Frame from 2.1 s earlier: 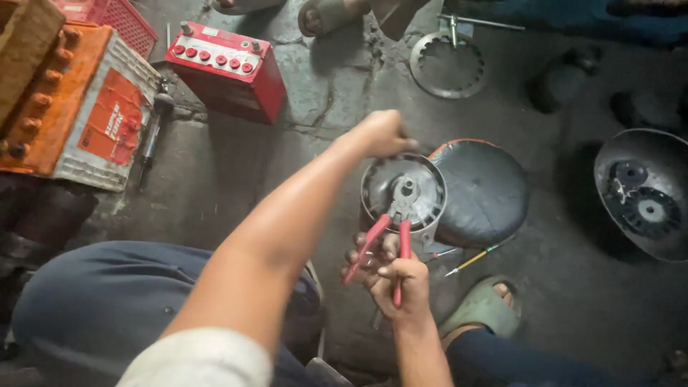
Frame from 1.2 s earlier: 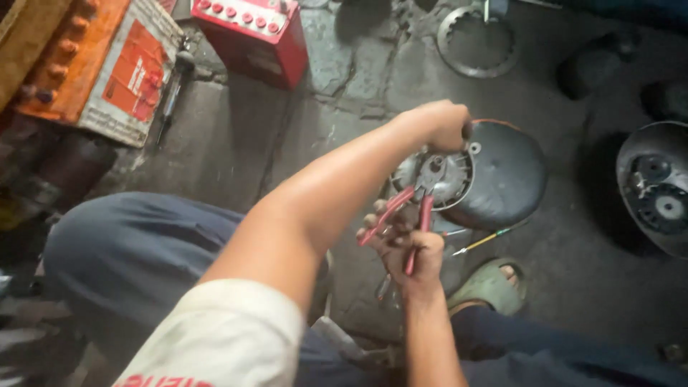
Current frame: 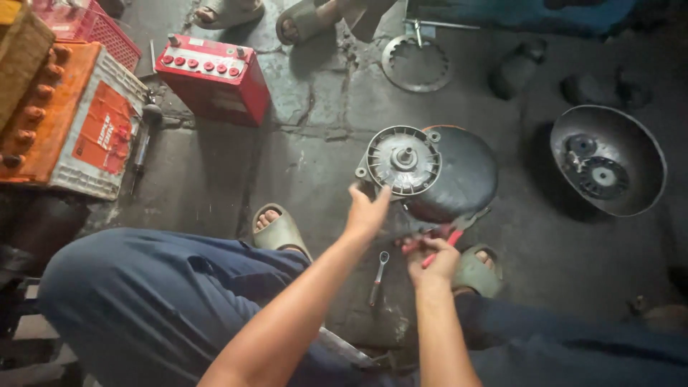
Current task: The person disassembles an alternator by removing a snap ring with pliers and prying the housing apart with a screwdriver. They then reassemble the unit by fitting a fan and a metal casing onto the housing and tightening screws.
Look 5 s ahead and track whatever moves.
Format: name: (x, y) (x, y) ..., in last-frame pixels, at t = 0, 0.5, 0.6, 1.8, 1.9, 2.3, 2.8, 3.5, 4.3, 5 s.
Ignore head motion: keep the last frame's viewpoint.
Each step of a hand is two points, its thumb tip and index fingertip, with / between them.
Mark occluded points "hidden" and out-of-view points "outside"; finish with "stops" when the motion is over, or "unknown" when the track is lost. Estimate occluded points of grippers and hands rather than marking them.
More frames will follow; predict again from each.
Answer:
red-handled pliers: (432, 240) (393, 286) (413, 280) stops
silver alternator housing: (403, 163) (400, 173) (390, 181) (382, 176) (386, 176) (383, 179) (390, 175) (388, 167) (386, 182) (405, 195)
left hand: (389, 186)/(360, 183) (382, 183)/(366, 192) (367, 181)/(348, 182) (367, 174)/(367, 141) (385, 181)/(393, 151) (645, 252)/(614, 75) (539, 206)/(500, 83) (358, 201)/(341, 166) (438, 196)/(415, 133) (494, 119)/(481, 85)
right hand: (426, 240)/(427, 229) (398, 257)/(403, 264) (408, 246)/(403, 245) (415, 197)/(412, 163) (414, 201)/(408, 162) (406, 206)/(404, 175) (421, 197)/(420, 165) (420, 197)/(422, 166) (410, 212)/(415, 182) (481, 238)/(490, 220)

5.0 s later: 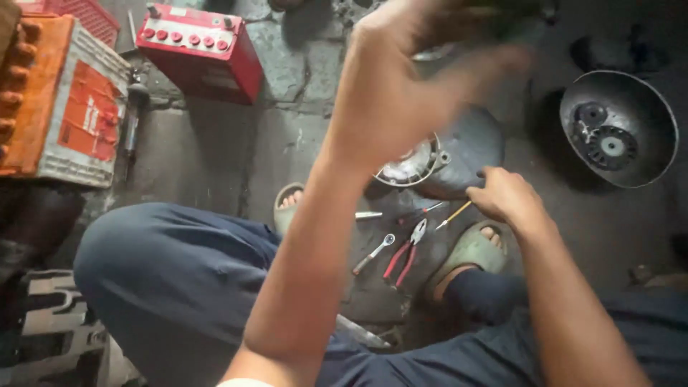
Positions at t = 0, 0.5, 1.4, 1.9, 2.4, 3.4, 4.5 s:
silver alternator housing: (407, 161) (386, 168) (389, 165) (386, 166) (385, 165) (422, 141) (383, 176)
black finned alternator fan: (611, 146) (611, 146) (611, 146) (557, 172) (561, 168) outside (458, 184)
metal bowl: (618, 129) (618, 129) (608, 108) (568, 153) (554, 157) stops
left hand: (517, 60)/(499, 15) (403, 126)/(404, 121) (408, 128)/(410, 128) (406, 130)/(410, 129) (403, 130)/(407, 129) (465, 89)/(477, 86) (397, 152)/(394, 54)
right hand: (474, 193)/(481, 174) (493, 206)/(532, 192) (541, 160)/(557, 164) (537, 207)/(552, 195) (532, 208)/(551, 192) (655, 92)/(607, 86) (478, 128)/(459, 114)

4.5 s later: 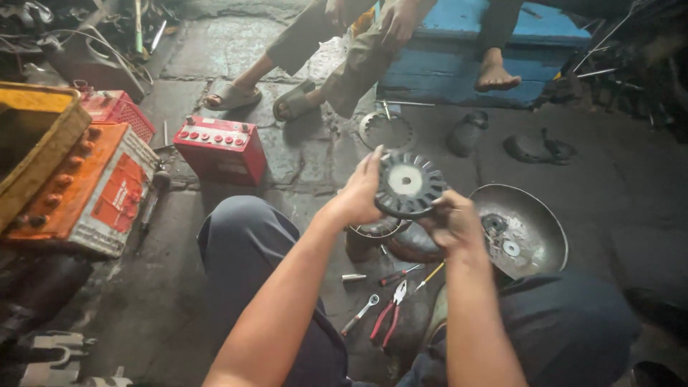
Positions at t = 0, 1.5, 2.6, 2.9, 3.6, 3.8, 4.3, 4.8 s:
black finned alternator fan: (407, 184) (373, 206) (374, 206) (374, 208) (380, 208) stops
left hand: (384, 210)/(378, 144) (354, 212)/(348, 194) (366, 229)/(352, 196) (366, 231)/(351, 199) (360, 224)/(342, 189) (359, 235)/(337, 195) (356, 243)/(346, 197) (365, 226)/(353, 202)
right hand: (440, 193)/(427, 186) (393, 215)/(403, 203) (384, 217)/(397, 198) (383, 221)/(396, 201) (385, 237)/(393, 222) (402, 224)/(408, 204) (406, 231)/(400, 210) (408, 237)/(405, 227)

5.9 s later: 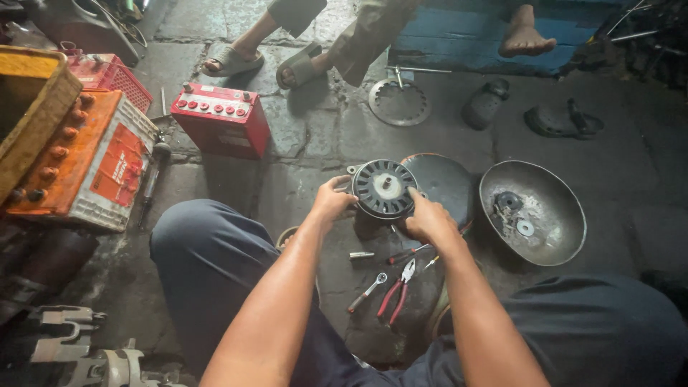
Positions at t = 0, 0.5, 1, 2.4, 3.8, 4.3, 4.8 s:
silver alternator housing: (383, 197) (395, 194) (390, 190) (376, 192) (393, 206) stops
green and yellow screwdriver: (433, 261) (433, 261) (453, 254) (447, 147) (402, 162) (403, 156) (406, 156)
left hand: (357, 199)/(351, 177) (383, 197)/(367, 171) (373, 201)/(367, 172) (394, 202)/(399, 197) (354, 175)/(364, 177) stops
right hand: (403, 218)/(413, 184) (455, 260)/(456, 264) (441, 261)/(442, 267) (414, 183)/(404, 178) (396, 155)/(412, 146) (427, 157)/(408, 148) (437, 158)/(411, 146)

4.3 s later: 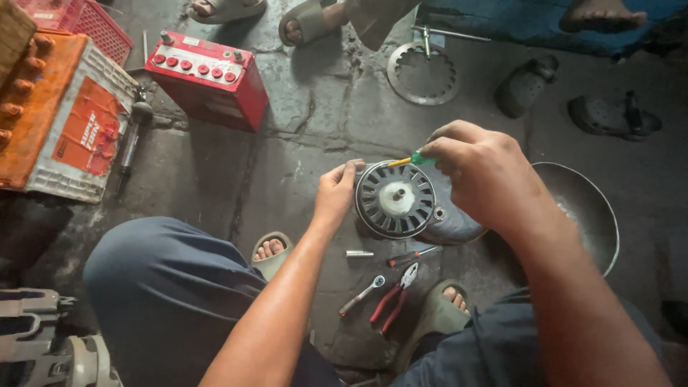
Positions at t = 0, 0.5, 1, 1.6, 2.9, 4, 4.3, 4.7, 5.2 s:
silver alternator housing: (394, 203) (394, 203) (394, 203) (394, 202) (394, 204) (392, 196) (397, 195) (401, 189) (395, 192)
black finned alternator fan: (397, 198) (397, 198) (397, 198) (393, 196) (395, 197) (394, 190) (400, 187) (403, 179) (397, 181)
green and yellow screwdriver: (414, 159) (417, 160) (427, 154) (451, 191) (444, 196) (424, 275) stops
red and black screwdriver: (411, 256) (411, 256) (411, 256) (411, 256) (411, 256) (422, 245) (423, 251) (412, 246) hidden
left hand: (352, 163)/(364, 164) (353, 163)/(364, 165) (353, 163)/(364, 164) (352, 163)/(362, 163) (350, 160)/(365, 167) (368, 167)/(362, 157) (374, 169)/(370, 154) stops
right hand: (446, 168)/(423, 152) (458, 170)/(427, 150) (458, 166)/(438, 142) (472, 207)/(473, 195) (429, 201)/(446, 191) (385, 259)/(392, 252) (391, 253)/(390, 244) (431, 287)/(425, 255) (462, 213)/(431, 188)

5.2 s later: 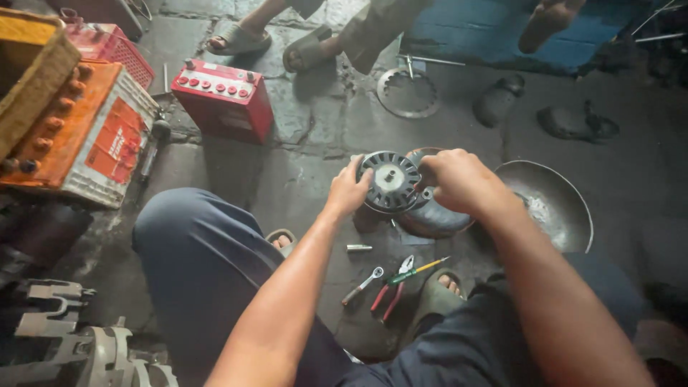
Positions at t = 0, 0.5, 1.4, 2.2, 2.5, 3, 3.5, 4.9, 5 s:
red and black screwdriver: hidden hidden (395, 157) (393, 154) (401, 170) (397, 140) (415, 138) (426, 153) (431, 149)
left hand: (371, 171)/(361, 155) (337, 155)/(353, 158) (343, 157)/(356, 158) (343, 156)/(356, 158) (344, 157)/(356, 158) (345, 157)/(356, 158) (345, 157)/(357, 158) (367, 185)/(355, 164) (367, 183)/(354, 163)
right hand: (441, 186)/(415, 169) (412, 166)/(403, 155) (392, 167)/(399, 160) (391, 161)/(396, 152) (411, 163)/(414, 155) (393, 149)/(401, 146) (411, 143)/(416, 138) (416, 160)/(433, 153) (422, 153)/(436, 146)

